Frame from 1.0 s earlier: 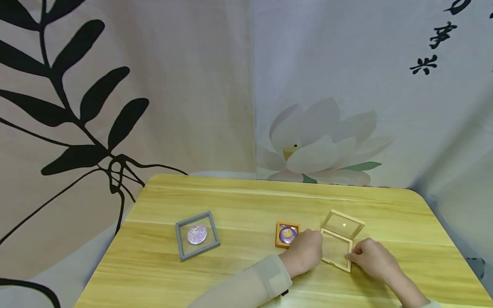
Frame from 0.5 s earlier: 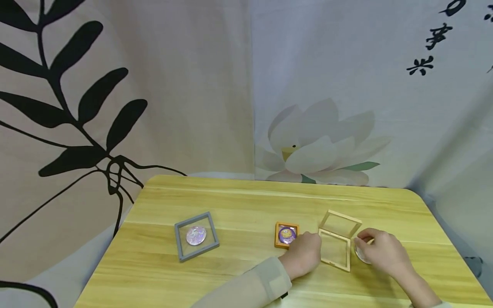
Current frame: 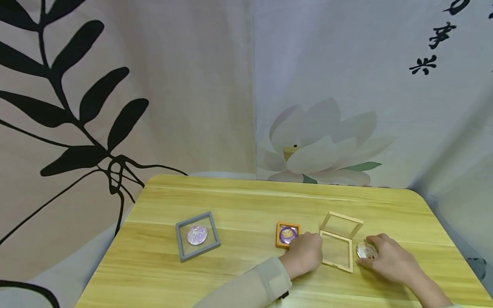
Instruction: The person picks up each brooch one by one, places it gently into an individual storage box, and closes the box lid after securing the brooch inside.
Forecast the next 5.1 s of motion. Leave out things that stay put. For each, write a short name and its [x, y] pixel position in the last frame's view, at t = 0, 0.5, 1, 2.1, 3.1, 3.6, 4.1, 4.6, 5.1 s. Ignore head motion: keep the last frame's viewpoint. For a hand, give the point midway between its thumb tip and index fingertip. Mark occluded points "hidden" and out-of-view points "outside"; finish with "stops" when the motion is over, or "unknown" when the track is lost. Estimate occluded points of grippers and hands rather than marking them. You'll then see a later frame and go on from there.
round white floral brooch: [367, 251] [366, 251] [364, 247] [337, 247] stops
right hand: [356, 248] [355, 250] [356, 245] [329, 248] [328, 247] [354, 227] [357, 220] [356, 223] [356, 228]

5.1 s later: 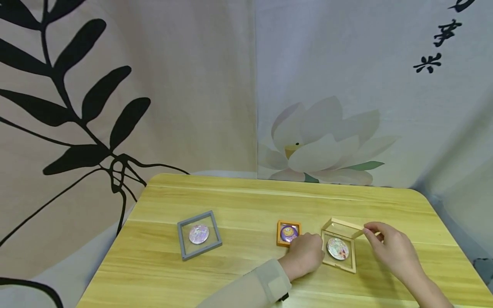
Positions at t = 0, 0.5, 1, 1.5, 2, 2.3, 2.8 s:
right hand: [358, 228] [357, 235] [355, 247] [351, 258] [348, 263] stops

